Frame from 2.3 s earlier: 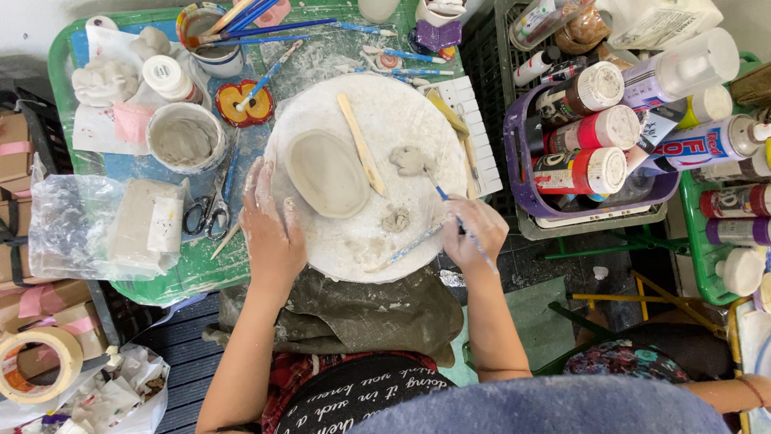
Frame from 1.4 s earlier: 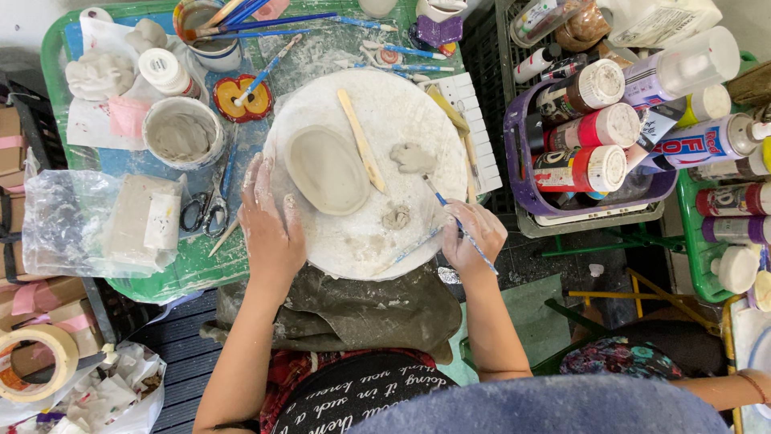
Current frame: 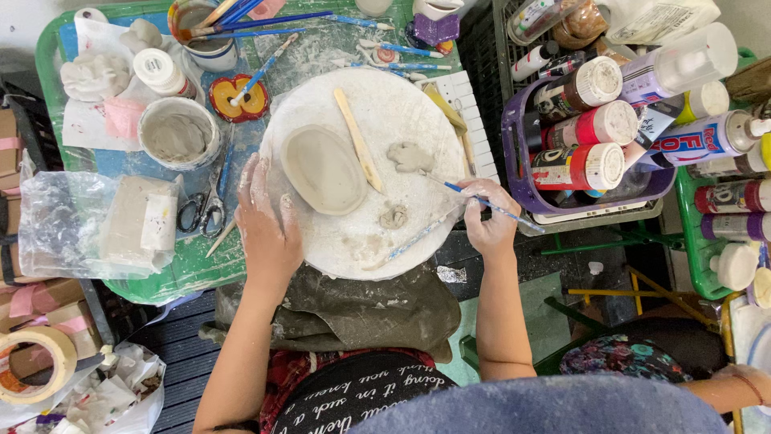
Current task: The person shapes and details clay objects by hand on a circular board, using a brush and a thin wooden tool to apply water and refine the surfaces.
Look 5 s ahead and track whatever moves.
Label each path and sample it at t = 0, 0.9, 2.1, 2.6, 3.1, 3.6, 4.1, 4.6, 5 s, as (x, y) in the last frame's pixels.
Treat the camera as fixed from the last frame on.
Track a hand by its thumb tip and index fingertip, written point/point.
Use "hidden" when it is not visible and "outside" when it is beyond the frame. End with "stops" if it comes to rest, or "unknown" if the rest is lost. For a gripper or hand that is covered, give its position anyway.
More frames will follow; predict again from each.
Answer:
thin blue paintbrush: (482, 201) (495, 199) (468, 229) (500, 202) (467, 214) (472, 212) (493, 202) (489, 195) (518, 197)
right hand: (475, 197)/(470, 192) (489, 191)/(486, 187) (461, 214)/(459, 211) (494, 197)/(487, 192) (460, 204)/(459, 197) (466, 203)/(464, 198) (484, 195)/(476, 190) (475, 186)/(472, 182) (503, 185)/(498, 180)

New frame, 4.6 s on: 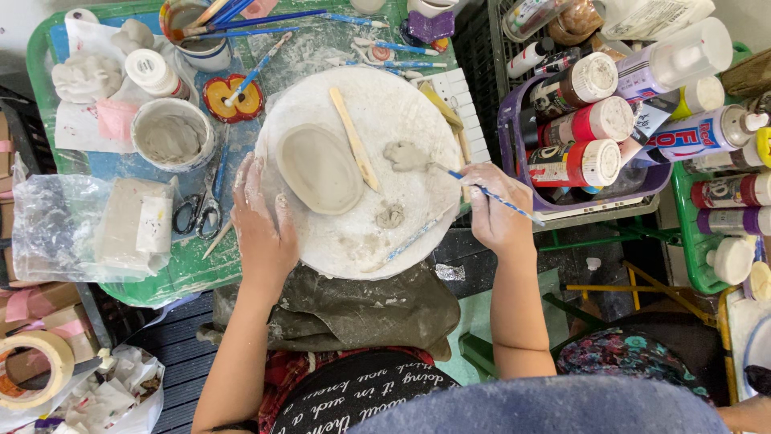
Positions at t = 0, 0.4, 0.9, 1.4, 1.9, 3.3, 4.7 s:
thin blue paintbrush: (487, 193) (516, 195) (363, 268) (198, 200) (213, 223) (223, 241) (254, 266)
left hand: (282, 199)/(257, 161) (280, 198)/(255, 160) (323, 243)/(324, 226) (213, 195)/(217, 185) (229, 226)/(199, 198) (238, 233)/(212, 208) (261, 222)/(217, 183)
right hand: (472, 185)/(469, 180) (500, 184)/(495, 178) (355, 275)/(343, 248) (413, 227)/(415, 222) (384, 247)/(386, 220) (390, 237)/(391, 220) (403, 206)/(397, 204)

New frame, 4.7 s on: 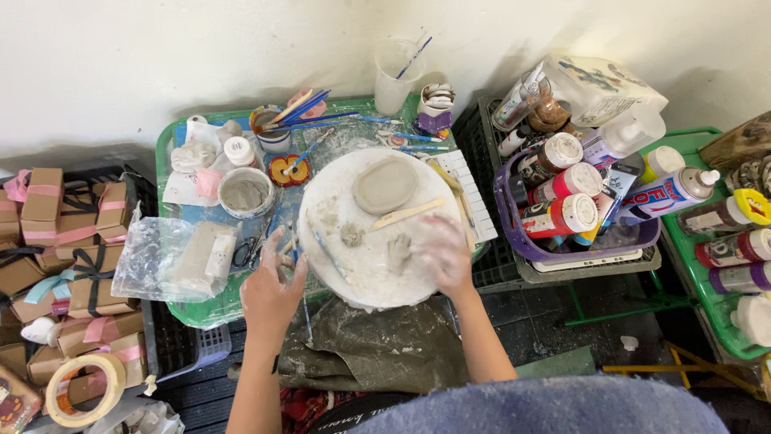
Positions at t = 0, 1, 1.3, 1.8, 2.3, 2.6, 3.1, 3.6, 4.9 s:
thin blue paintbrush: (300, 283) (332, 245) (328, 226) stops
thin pointed wooden stick tool: (286, 250) (286, 250) (286, 250) (286, 250) (286, 250) (286, 250) (277, 242) (256, 238) (453, 275)
left hand: (306, 258)/(279, 227) (332, 235)/(307, 205) (327, 258)/(311, 227) (324, 269)/(307, 236) (291, 266)/(283, 252) (249, 272)/(255, 263) (290, 259)/(276, 246) (269, 258)/(262, 256) (399, 271)/(395, 252)
right hand: (418, 252)/(414, 252) (458, 240)/(459, 233) (451, 260)/(439, 245) (406, 265)/(396, 265) (396, 279)/(399, 273) (448, 254)/(458, 221) (458, 258)/(465, 224) (451, 266)/(448, 248) (450, 285)/(459, 285)

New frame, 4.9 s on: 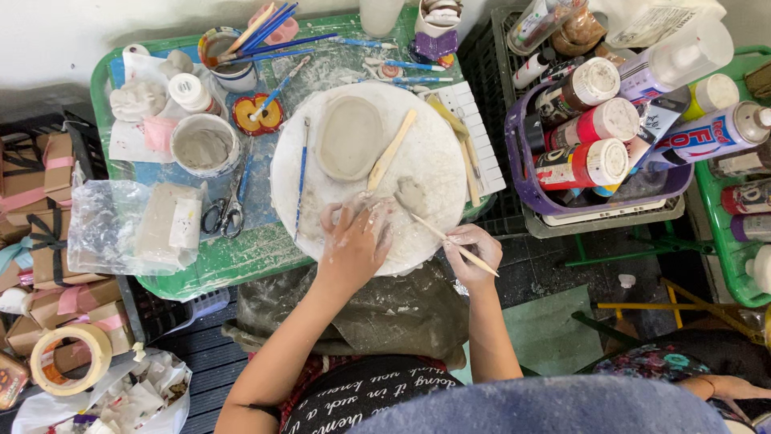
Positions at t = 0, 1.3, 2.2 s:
left hand: (388, 231)/(383, 209) (383, 234)/(381, 208) (362, 230)/(361, 202)

